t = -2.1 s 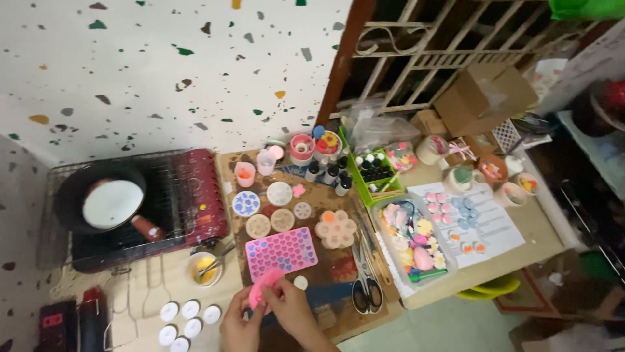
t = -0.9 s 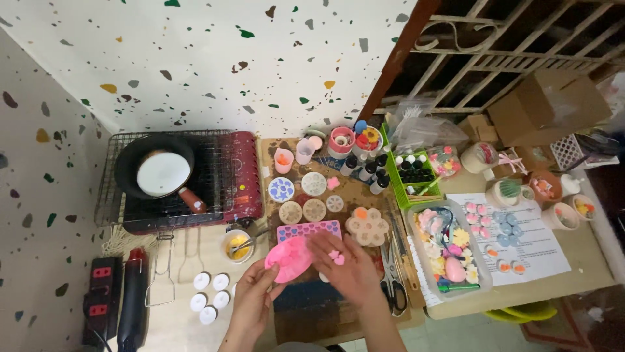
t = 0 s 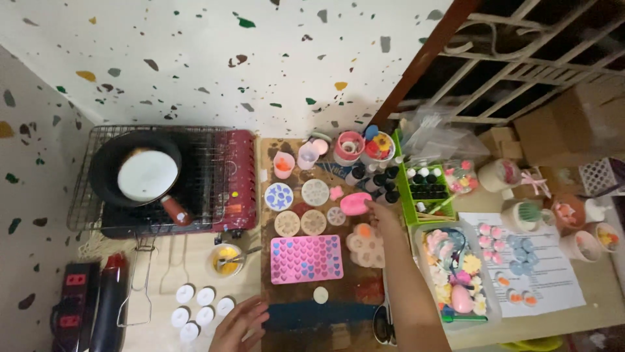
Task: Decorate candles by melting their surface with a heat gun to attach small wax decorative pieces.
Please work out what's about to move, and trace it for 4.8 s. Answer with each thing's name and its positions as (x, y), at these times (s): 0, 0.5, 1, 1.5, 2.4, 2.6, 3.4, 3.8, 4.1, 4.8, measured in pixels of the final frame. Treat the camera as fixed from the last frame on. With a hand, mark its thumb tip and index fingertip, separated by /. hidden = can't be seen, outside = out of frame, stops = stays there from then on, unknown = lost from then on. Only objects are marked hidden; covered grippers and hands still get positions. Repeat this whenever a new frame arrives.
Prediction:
pink wax star: (327, 259) (326, 248) (306, 299) (309, 318) (314, 303) (318, 303) (328, 308) (334, 306) (332, 307) (331, 302)
pink wax heart: (332, 259) (331, 246) (313, 306) (307, 309) (299, 314) (301, 312) hidden hidden hidden hidden
left hand: (247, 312)/(257, 300) (271, 285)/(289, 276) (286, 273)/(328, 270) (290, 289)/(333, 280) (296, 291)/(307, 282) (299, 290)/(309, 282) (316, 303)/(318, 290) (322, 312)/(322, 277) (321, 309)/(319, 274) (321, 304)/(319, 278)
right hand: (365, 201)/(371, 205) (345, 225)/(321, 233) (329, 317)/(326, 293) (312, 331)/(316, 313) (325, 323)/(334, 322) (328, 322)/(340, 320) (329, 325)/(341, 321) (333, 317)/(366, 297) (332, 316)/(365, 300) (334, 311)/(363, 295)

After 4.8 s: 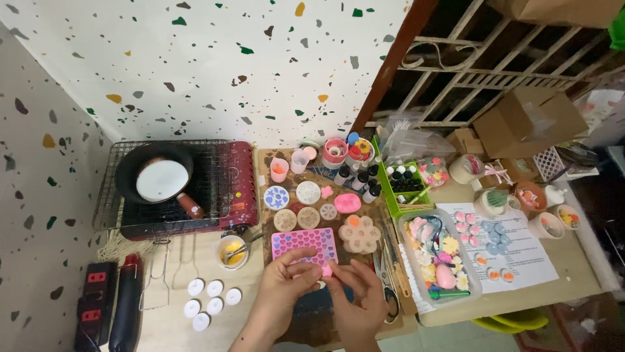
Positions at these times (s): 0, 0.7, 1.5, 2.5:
pink wax star: (326, 271) (325, 270) (278, 277) (232, 350)
pink wax heart: hidden (295, 283) (273, 291) outside
white tealight candle: (321, 285) (321, 285) (321, 285) (249, 315)
left hand: (317, 271)/(315, 253) (299, 263)/(307, 256) (272, 270)/(287, 260) (233, 331)/(245, 331)
right hand: (330, 280)/(353, 263) (328, 281)/(354, 264) (324, 283)/(329, 279) (273, 313)/(277, 292)

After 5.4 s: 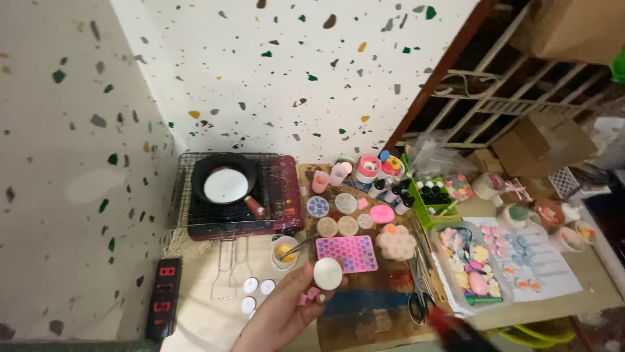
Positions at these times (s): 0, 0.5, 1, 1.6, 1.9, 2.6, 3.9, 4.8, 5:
pink wax star: (304, 298) (330, 321) (330, 323) stops
pink wax heart: (312, 292) (340, 316) (342, 324) stops
white tealight candle: (327, 274) (357, 298) (368, 299) (367, 298) (365, 298) (363, 298) (365, 300) stops
black heat gun with red nozzle: hidden (455, 351) (543, 334) (513, 308) (510, 308) (498, 307) (486, 304) (481, 298) (480, 296)
left hand: (306, 263)/(327, 266) (343, 291)/(363, 288) (354, 296)/(373, 301) (331, 286)/(357, 295) (329, 285)/(354, 297) (328, 286)/(353, 296) (333, 289)/(351, 296) stops

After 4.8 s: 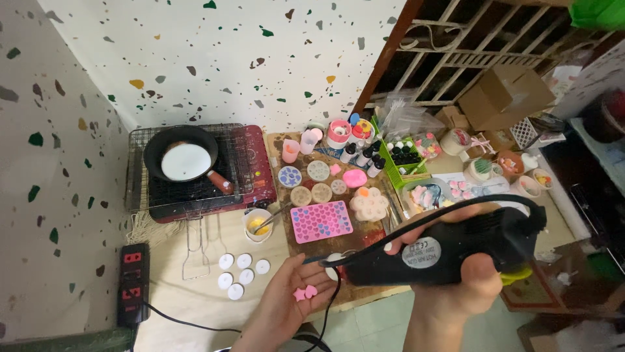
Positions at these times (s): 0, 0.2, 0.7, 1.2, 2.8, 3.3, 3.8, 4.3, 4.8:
pink wax star: (299, 294) (301, 295) (299, 292) (300, 292) (163, 287) (193, 313) (240, 288) (313, 269) (332, 270)
pink wax heart: (311, 291) (313, 292) (309, 289) (312, 290) (175, 276) (206, 302) (251, 281) (317, 268) (378, 256)
white tealight candle: (334, 266) (335, 270) (332, 263) (332, 270) (193, 235) (226, 258) (273, 245) (348, 237) (362, 237)
black heat gun with red nozzle: (439, 252) (439, 251) (435, 251) (431, 248) hidden (177, 280) stops
left hand: (299, 256)/(323, 266) (301, 257)/(321, 268) (299, 254)/(319, 266) (300, 254)/(319, 268) (153, 252)/(192, 238) (174, 273)/(220, 251) (229, 251)/(266, 240) (310, 235)/(339, 238) (337, 234)/(353, 233)
right hand: (481, 263)/(449, 227) (474, 262)/(442, 223) (467, 264)/(438, 225) (463, 260)/(434, 220) unknown

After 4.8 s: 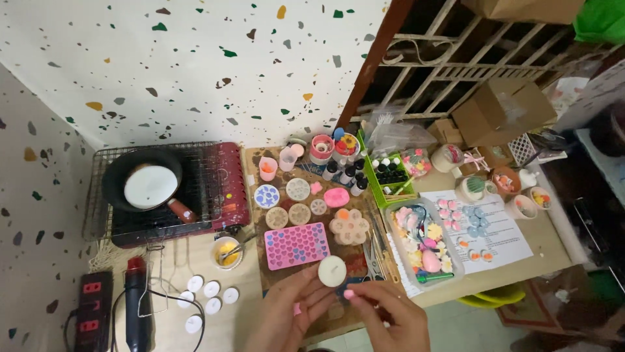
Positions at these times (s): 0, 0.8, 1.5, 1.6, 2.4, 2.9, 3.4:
pink wax star: (297, 309) hidden hidden hidden hidden (309, 321) (314, 312)
pink wax heart: (349, 294) (331, 286) (330, 287) (330, 288) (331, 293) (330, 281) (327, 274)
white tealight candle: (332, 271) (335, 275) (334, 280) (335, 281) (336, 286) (337, 278) (333, 271)
left hand: (304, 269)/(324, 265) (316, 285)/(329, 271) (317, 290)/(330, 276) (318, 290)/(330, 277) (320, 293)/(334, 281) (315, 282)/(332, 274) (312, 276)/(330, 269)
right hand: (353, 299)/(355, 288) (335, 292)/(342, 283) (333, 294)/(347, 289) (334, 293)/(350, 290) (335, 291)/(355, 289) (312, 333)/(314, 310) (322, 314)/(322, 304)

